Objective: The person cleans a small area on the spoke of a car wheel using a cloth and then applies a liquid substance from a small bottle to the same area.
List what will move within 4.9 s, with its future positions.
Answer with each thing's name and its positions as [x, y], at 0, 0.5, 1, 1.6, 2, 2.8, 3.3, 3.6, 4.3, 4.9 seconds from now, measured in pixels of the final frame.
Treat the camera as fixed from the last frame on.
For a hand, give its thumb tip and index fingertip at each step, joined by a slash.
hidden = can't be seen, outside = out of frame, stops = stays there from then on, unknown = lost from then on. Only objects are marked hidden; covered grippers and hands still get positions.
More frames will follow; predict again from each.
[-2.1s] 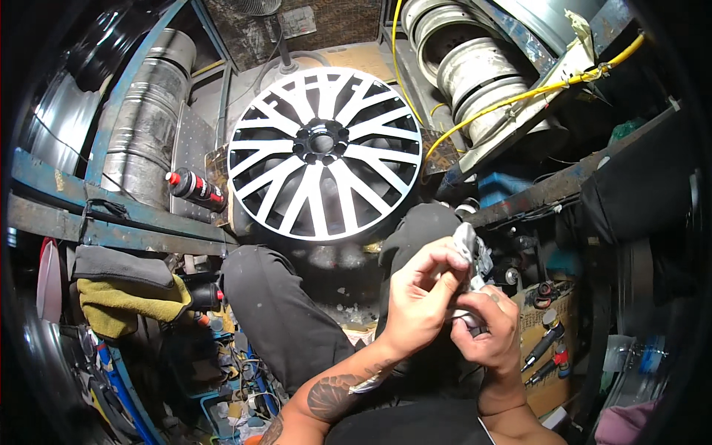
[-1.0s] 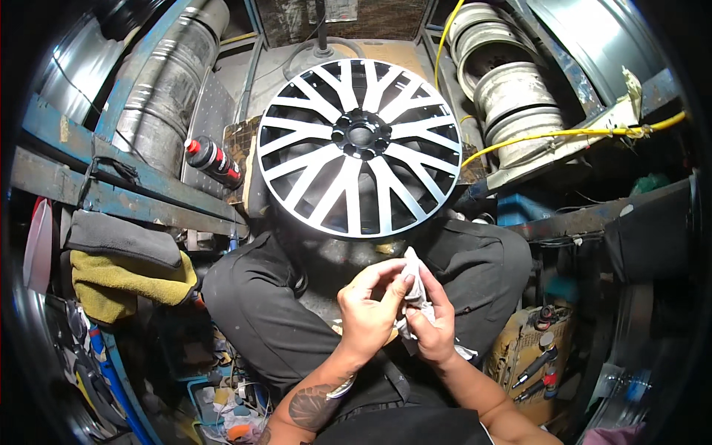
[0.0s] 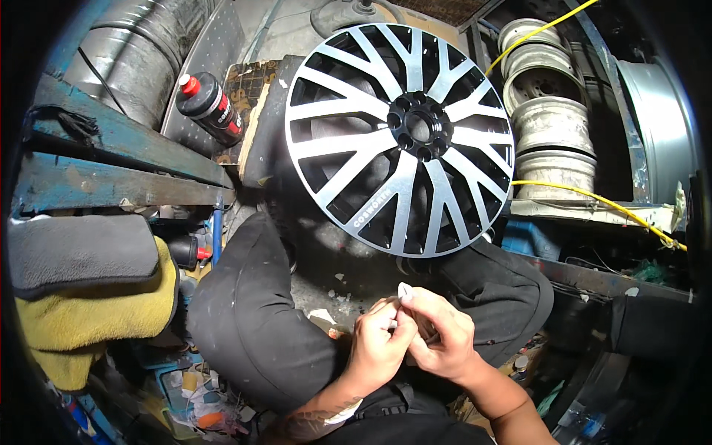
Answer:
white cloth: [414, 311] [408, 279] [419, 254] [406, 247] [407, 242] [404, 237] [397, 233] stops
left hand: [407, 313]/[407, 314] [388, 297]/[411, 283] [424, 302]/[411, 263] [420, 303]/[392, 265] [413, 304]/[393, 268] [416, 309]/[396, 273] [407, 299]/[404, 279] [411, 302]/[399, 277] [407, 303]/[404, 289] [406, 301]/[402, 287]
right hand: [408, 325]/[410, 292] [406, 286]/[400, 248] [419, 257]/[415, 221] [405, 252]/[399, 220] [406, 251]/[401, 219] [412, 248]/[402, 218] stops

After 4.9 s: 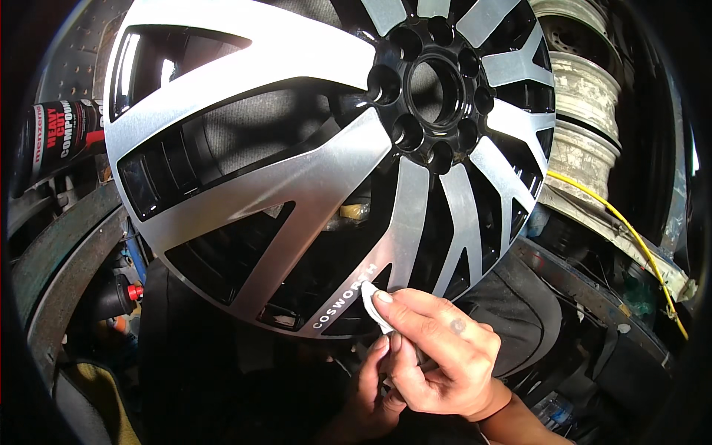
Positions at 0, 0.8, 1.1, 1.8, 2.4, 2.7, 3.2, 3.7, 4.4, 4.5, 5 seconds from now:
white cloth: [379, 314] [378, 312] [378, 317] [407, 401] [416, 407] [419, 406] [418, 408] [421, 413] [377, 308] [375, 306] [372, 299]
left hand: [393, 360]/[387, 340] [396, 362]/[388, 339] [395, 362]/[382, 343] [344, 371]/[350, 340] [360, 387]/[362, 376] [369, 388]/[372, 374] [372, 383]/[375, 371] [384, 379]/[384, 372] [410, 407]/[365, 322] [408, 406]/[366, 324] [410, 403]/[371, 326]
right hand: [412, 333]/[388, 299] [410, 332]/[387, 295] [409, 333]/[388, 298] [408, 388]/[380, 368] [413, 395]/[386, 377] [417, 398]/[391, 383] [406, 387]/[398, 377] [412, 397]/[390, 384] [391, 320]/[391, 302] [391, 317]/[390, 300] [388, 316]/[385, 299]

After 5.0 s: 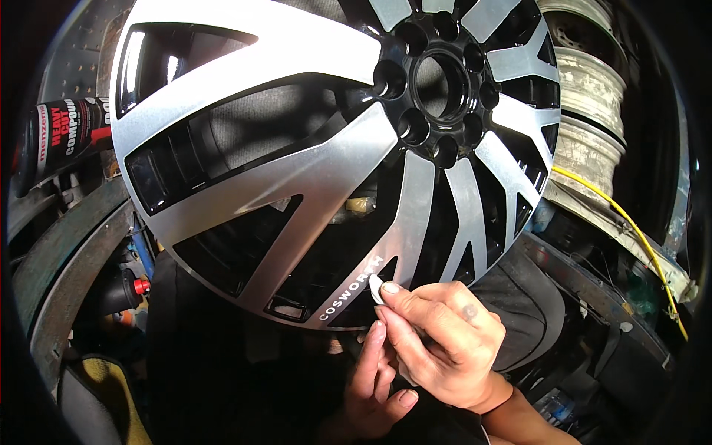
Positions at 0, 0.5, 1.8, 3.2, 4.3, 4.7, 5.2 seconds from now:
white cloth: [377, 290] [374, 289] [372, 289] [379, 300] [447, 410] [423, 397] [431, 404]
left hand: [413, 395]/[376, 318] [414, 393]/[376, 319] [410, 398]/[372, 320] [397, 404]/[369, 332] [330, 420]/[357, 422] [371, 377]/[364, 346] [365, 378]/[372, 366]
right hand: [392, 308]/[390, 291] [392, 308]/[389, 288] [387, 320]/[387, 291] [395, 315]/[394, 296] [431, 416]/[430, 404] [403, 389]/[396, 369] [414, 383]/[400, 380]

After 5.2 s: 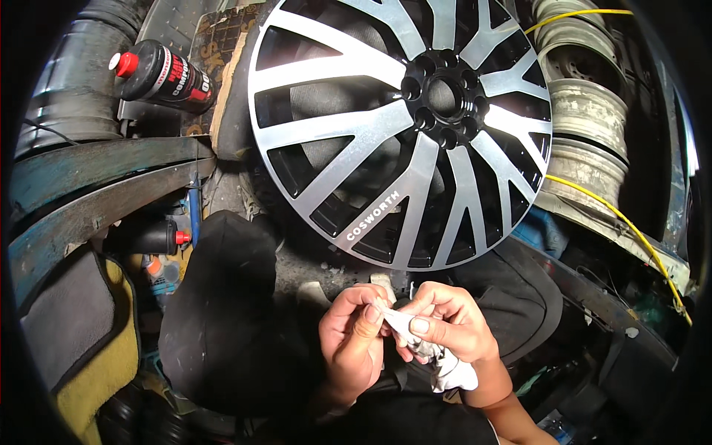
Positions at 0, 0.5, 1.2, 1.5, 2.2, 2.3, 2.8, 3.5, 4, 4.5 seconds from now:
white cloth: [428, 347] [435, 355] [418, 338] [414, 274] [390, 230] stops
left hand: [372, 308]/[380, 298] [392, 325]/[391, 321] [386, 320]/[394, 302] [407, 330]/[397, 274] [401, 323]/[386, 267] [402, 324]/[388, 266] [402, 320]/[388, 260] stops
right hand: [414, 322]/[402, 319] [430, 330]/[415, 331] [404, 319]/[394, 286] [407, 271]/[415, 248] [395, 251]/[403, 231] stops

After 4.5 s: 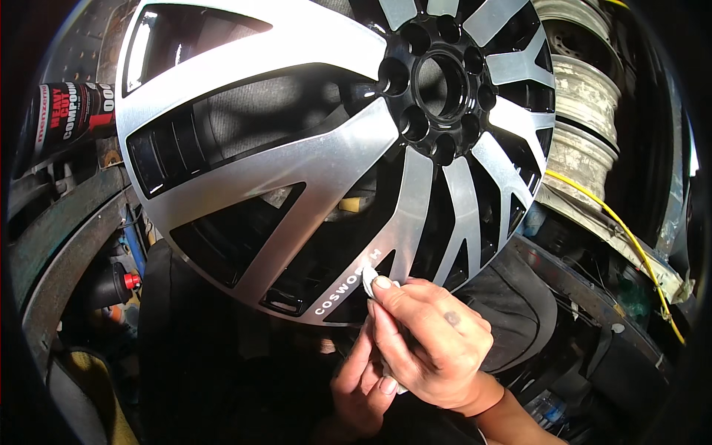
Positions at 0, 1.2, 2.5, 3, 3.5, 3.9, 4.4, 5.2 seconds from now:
white cloth: [369, 281] [406, 317] [352, 423] [371, 375] [376, 381] [374, 375] [381, 348] outside
left hand: [389, 375]/[367, 306] [395, 394]/[387, 330] outside outside outside outside outside outside
right hand: [384, 303]/[388, 287] [404, 328]/[411, 309] outside outside outside [396, 433]/[405, 428] [384, 442]/[383, 442] outside

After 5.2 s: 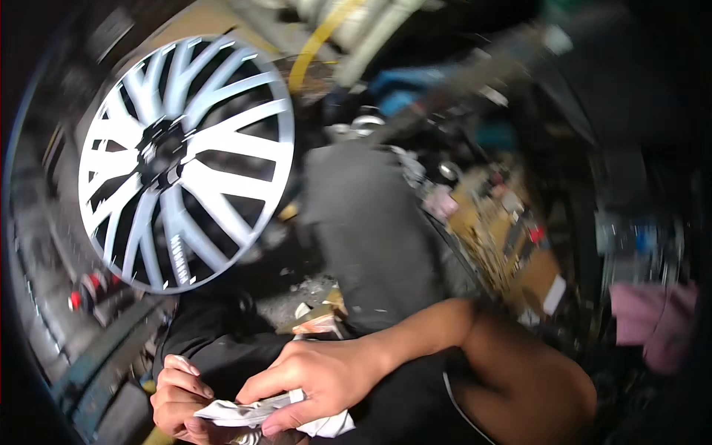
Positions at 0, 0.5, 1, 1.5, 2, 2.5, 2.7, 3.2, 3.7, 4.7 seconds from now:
white cloth: [273, 414] [378, 347] [268, 315] [271, 317] [263, 337] [364, 388] [472, 290] [522, 224] stops
small white-capped bottle: hidden hidden hidden hidden hidden hidden hidden [446, 222] [406, 222] [439, 219]
left hand: [202, 418]/[206, 405] [343, 346]/[331, 350] [236, 325]/[230, 321] [239, 335]/[232, 335] [204, 348]/[214, 341] [191, 425]/[215, 422] [173, 437]/[181, 437] [151, 424]/[169, 432] [171, 437]/[190, 437] [220, 375]/[228, 370]
right hand: [280, 423]/[253, 399] [380, 343]/[359, 315] [266, 328]/[235, 313] [268, 334]/[238, 323] [271, 359]/[220, 339] [394, 387]/[353, 389] [496, 280]/[481, 261] [483, 217]/[482, 207] [400, 231]/[403, 230] [427, 215]/[436, 191]

